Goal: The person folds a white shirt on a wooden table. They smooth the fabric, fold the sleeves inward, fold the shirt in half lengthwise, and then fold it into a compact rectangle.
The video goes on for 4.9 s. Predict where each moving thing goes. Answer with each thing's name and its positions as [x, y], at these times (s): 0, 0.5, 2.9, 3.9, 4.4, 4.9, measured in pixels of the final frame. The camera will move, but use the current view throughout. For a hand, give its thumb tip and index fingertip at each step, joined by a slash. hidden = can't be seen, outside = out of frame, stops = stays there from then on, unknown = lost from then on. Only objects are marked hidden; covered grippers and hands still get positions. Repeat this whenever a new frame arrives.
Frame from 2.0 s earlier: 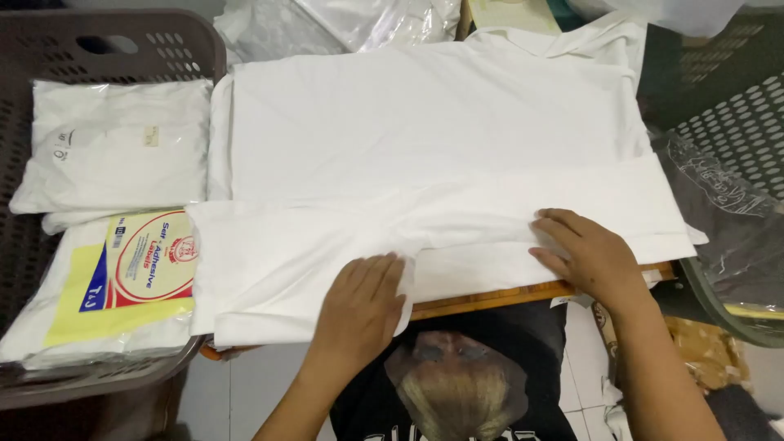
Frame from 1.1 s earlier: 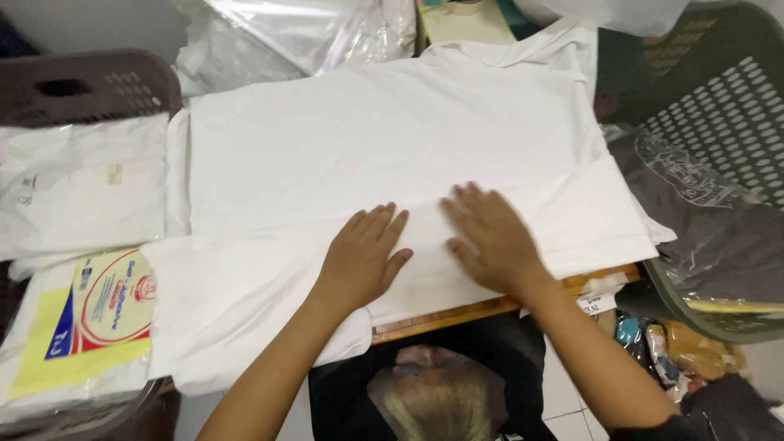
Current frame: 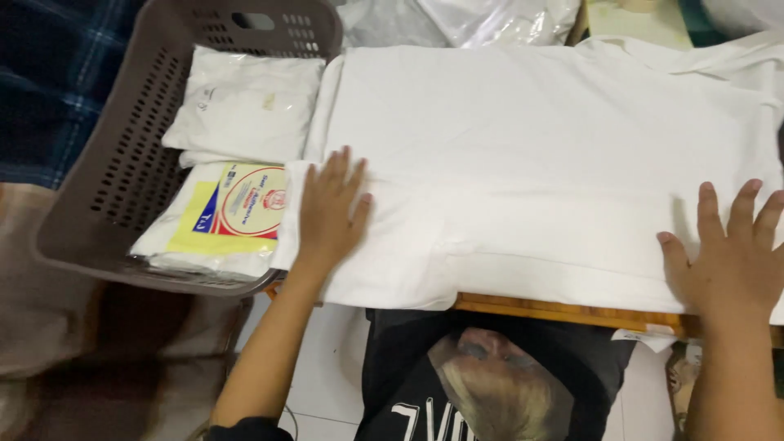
white T-shirt: [545, 181] [513, 180] [486, 178] [503, 170] [499, 161] [499, 163]
left hand: [369, 197]/[362, 161] [295, 174]/[293, 185] [225, 241]/[220, 209] [313, 195]/[313, 199] [322, 206]/[278, 145] [291, 235]/[291, 159]
right hand: [671, 234]/[716, 187] [654, 231]/[667, 199] [647, 233]/[663, 201] [455, 197]/[443, 190] [454, 193]/[463, 162] [462, 222]/[478, 166]

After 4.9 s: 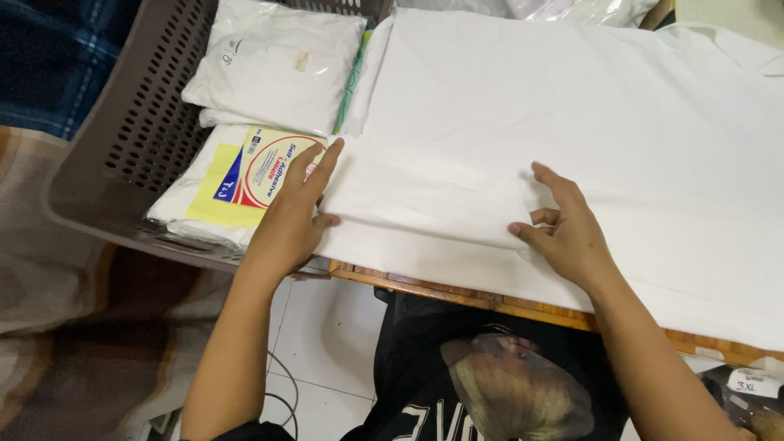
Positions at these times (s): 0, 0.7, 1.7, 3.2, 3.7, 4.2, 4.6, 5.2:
white T-shirt: [576, 172] [579, 178] [604, 181] [570, 184] [578, 180] [570, 180] [595, 186] [607, 191]
left hand: [331, 225]/[339, 142] [443, 242]/[421, 188] [380, 216]/[345, 173] [565, 224]/[551, 179] [581, 314]/[605, 260] [575, 318]/[580, 246] [491, 246]/[474, 189] [332, 200]/[325, 203]
right hand: [517, 228]/[540, 168] [459, 264]/[460, 214] [641, 299]/[659, 249] [713, 254]/[724, 213] outside outside outside [746, 263]/[767, 223]

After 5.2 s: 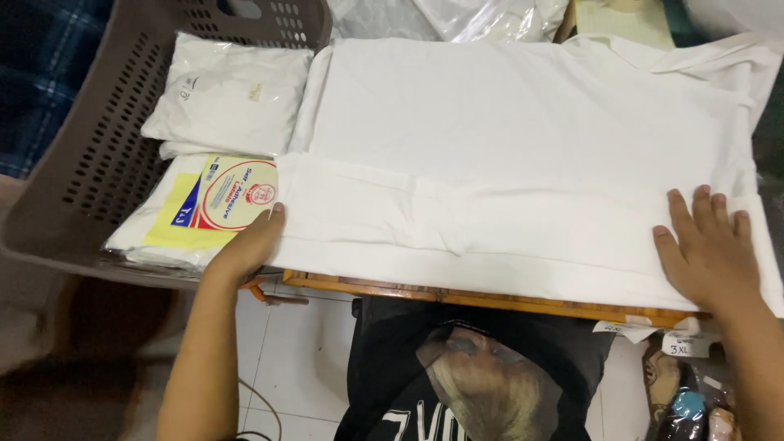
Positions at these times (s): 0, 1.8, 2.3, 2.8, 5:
white T-shirt: [527, 174] [527, 147] [528, 135] [524, 198] [510, 225]
left hand: [279, 202]/[278, 210] outside [329, 12]/[316, 4] [296, 167]/[292, 189] [280, 125]/[281, 105]
right hand: [660, 230]/[675, 193] [739, 60]/[738, 56] unknown

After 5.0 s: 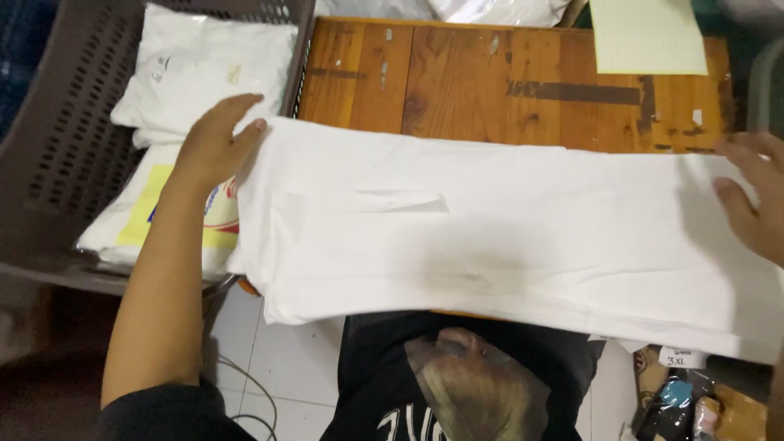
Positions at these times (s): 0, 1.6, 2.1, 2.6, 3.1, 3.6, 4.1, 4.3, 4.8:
white T-shirt: [508, 233] [499, 181] [514, 174] [515, 176] [510, 151] [491, 147] [474, 153] stops
left hand: [256, 123]/[257, 99] [300, 94]/[300, 67] [341, 33]/[351, 22] [333, 18]/outside [356, 53]/[381, 9] [354, 12]/[369, 4] [349, 6]/[354, 2] [348, 5]/[355, 3] outside/[349, 6]

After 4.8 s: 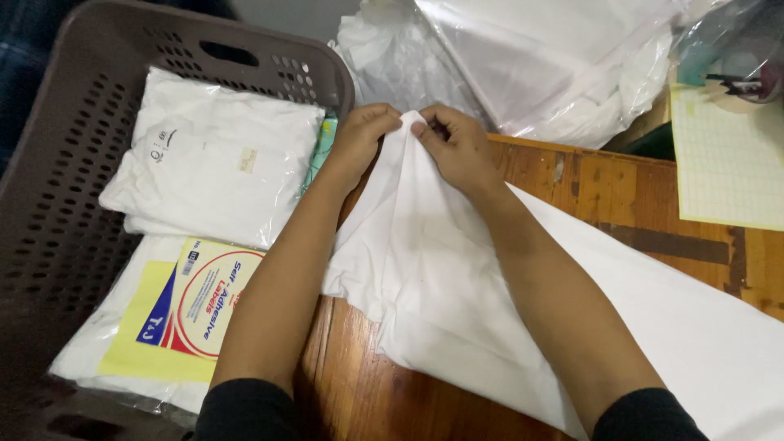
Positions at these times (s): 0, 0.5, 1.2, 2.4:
white T-shirt: [539, 325] [543, 328] [561, 327] [563, 326]
left hand: [399, 119]/[400, 128] [415, 123]/[412, 114] [416, 120]/[396, 114] [357, 146]/[364, 129]
right hand: [415, 125]/[414, 124] [408, 122]/[410, 129] [480, 152]/[505, 171] [460, 181]/[455, 143]

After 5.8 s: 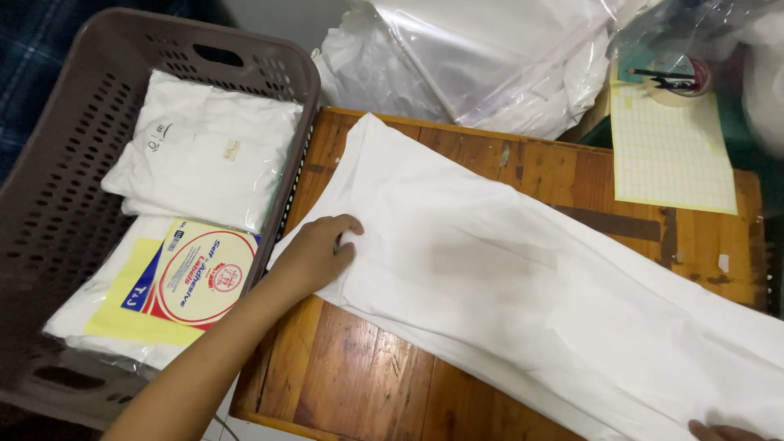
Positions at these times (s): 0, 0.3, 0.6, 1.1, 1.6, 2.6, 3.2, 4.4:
white T-shirt: [539, 294] [540, 304] [549, 315] [550, 304] [542, 305] [544, 353] [563, 370] [539, 335]
left hand: [349, 246]/[355, 230] [376, 212]/[361, 201] [435, 185]/[441, 152] [428, 185]/[434, 161] [419, 197]/[422, 160] [405, 279]/[409, 258] [455, 329]/[451, 275] [332, 254]/[285, 243]

